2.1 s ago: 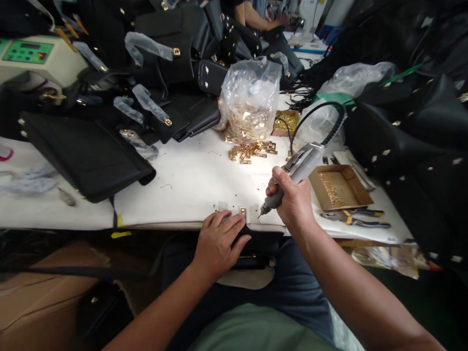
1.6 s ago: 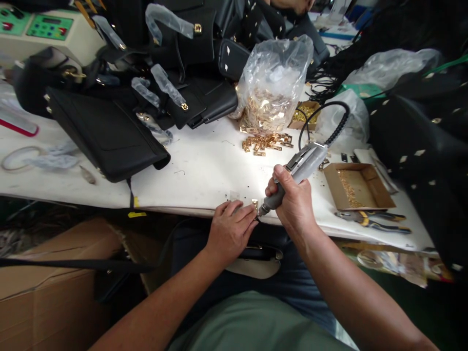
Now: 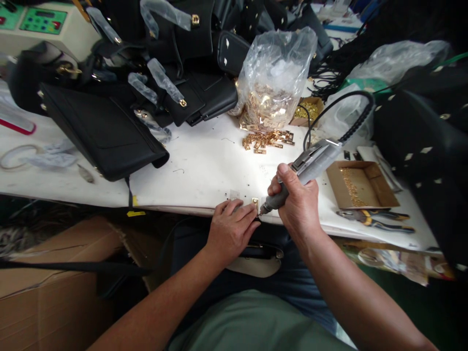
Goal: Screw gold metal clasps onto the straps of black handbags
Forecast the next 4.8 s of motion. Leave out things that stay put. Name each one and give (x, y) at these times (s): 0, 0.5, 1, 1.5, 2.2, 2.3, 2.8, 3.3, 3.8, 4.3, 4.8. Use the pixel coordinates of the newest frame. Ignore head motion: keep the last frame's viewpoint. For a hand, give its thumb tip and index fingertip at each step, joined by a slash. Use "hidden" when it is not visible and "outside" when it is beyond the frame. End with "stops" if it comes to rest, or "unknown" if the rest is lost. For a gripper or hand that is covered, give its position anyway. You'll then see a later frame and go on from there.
gray electric screwdriver: (303, 173) (294, 161) (282, 163) (275, 166) (288, 158) (289, 158) (287, 159) (284, 163) (392, 139) (347, 136) (330, 133)
right hand: (280, 165)/(283, 181) (266, 159)/(270, 171) (249, 170)/(256, 179) (239, 178)/(253, 185) (257, 167)/(262, 179) (256, 167)/(262, 179) (254, 168)/(262, 179) (256, 166)/(262, 176) (361, 128)/(354, 148) (326, 128)/(322, 144) (309, 125)/(307, 142)

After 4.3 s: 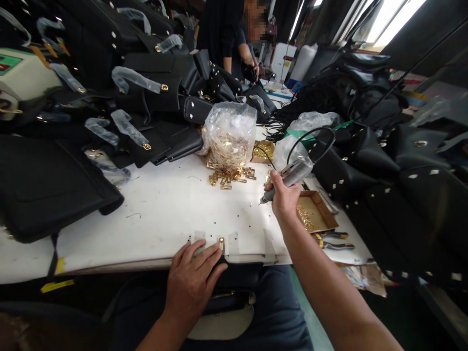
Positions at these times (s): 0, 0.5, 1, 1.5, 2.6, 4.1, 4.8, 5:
gray electric screwdriver: (289, 177) (277, 175) (276, 182) (254, 209) (252, 215) stops
black handbag with beige lining: (233, 294) (230, 294) (228, 297) (222, 305) (224, 302) stops
right hand: (273, 172)/(274, 183) (261, 169)/(263, 181) (263, 172)/(265, 182) (243, 200)/(247, 211) (234, 210)/(239, 219) (238, 210)/(243, 218) stops

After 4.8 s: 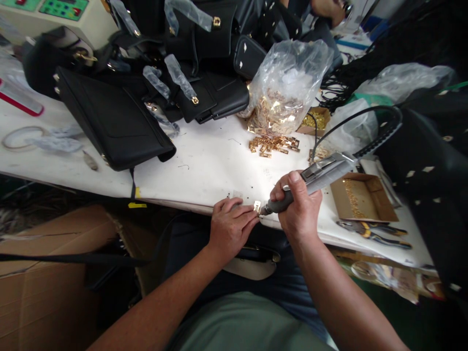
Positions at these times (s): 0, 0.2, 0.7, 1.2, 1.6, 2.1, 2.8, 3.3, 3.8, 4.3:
gray electric screwdriver: (311, 181) (309, 182) (334, 175) (348, 171) (311, 187) stops
right hand: (291, 172)/(291, 185) (290, 174)/(290, 186) (312, 162)/(310, 177) (331, 156)/(327, 172) (296, 174)/(296, 186) (293, 177)/(293, 190) (292, 179)/(291, 190) (293, 180)/(291, 191) (295, 181)/(293, 191) (287, 180)/(288, 190)

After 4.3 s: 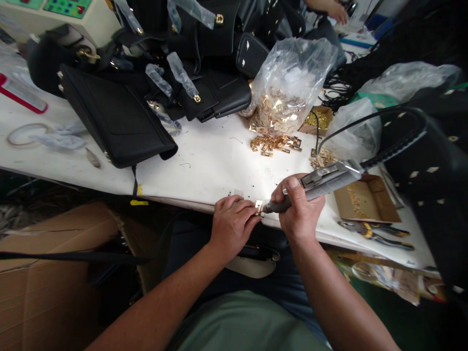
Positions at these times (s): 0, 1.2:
gray electric screwdriver: (315, 185) (286, 190)
right hand: (288, 178)/(290, 189) (252, 198)/(259, 203)

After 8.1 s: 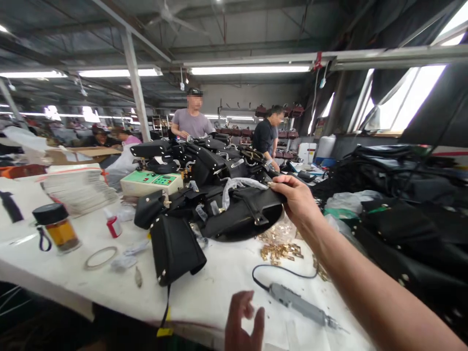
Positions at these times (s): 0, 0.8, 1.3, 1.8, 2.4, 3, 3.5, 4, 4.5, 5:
black handbag with plastic-wrapped handle: (245, 213) outside outside outside outside outside outside outside outside outside
gold metal clasp: hidden hidden hidden hidden hidden (266, 252) (282, 269) (291, 292) (290, 305) (287, 323)
right hand: (269, 184)/(275, 181) outside unknown

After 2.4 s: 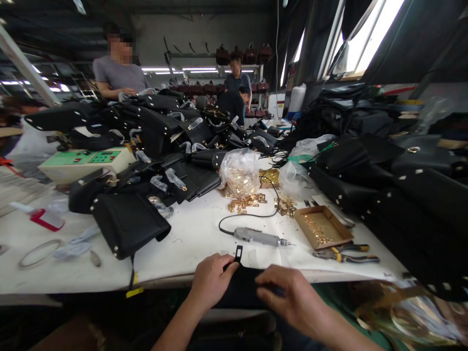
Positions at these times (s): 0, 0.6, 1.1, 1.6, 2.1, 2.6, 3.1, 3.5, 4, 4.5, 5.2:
black handbag with plastic-wrapped handle: (241, 302) (243, 288) (237, 305) (236, 311) (233, 320) (234, 322) (233, 329) (232, 331) (233, 331) (230, 331) (234, 323)
gold metal clasp: hidden (230, 208) (236, 218) (243, 235) (241, 244) (236, 259) (235, 270) (233, 271) (234, 271) (236, 262) (237, 259)
left hand: (234, 263)/(234, 269) (233, 263)/(231, 277) (233, 265)/(235, 269) (234, 267)/(235, 267) (234, 270)/(236, 274) (233, 282)/(236, 286) (232, 283)/(234, 285) (230, 280)/(231, 280) (232, 280)/(234, 274) (230, 269)/(234, 262) (233, 264)/(238, 258)
right hand: (261, 293)/(255, 288) (232, 207)/(232, 210) (237, 221)/(239, 220) (245, 247)/(245, 242) (243, 249)/(244, 249) (240, 264)/(240, 263) (238, 279)/(237, 272) (237, 278)/(235, 274) (237, 276)/(234, 274) (237, 269)/(234, 268) (237, 264)/(233, 261)

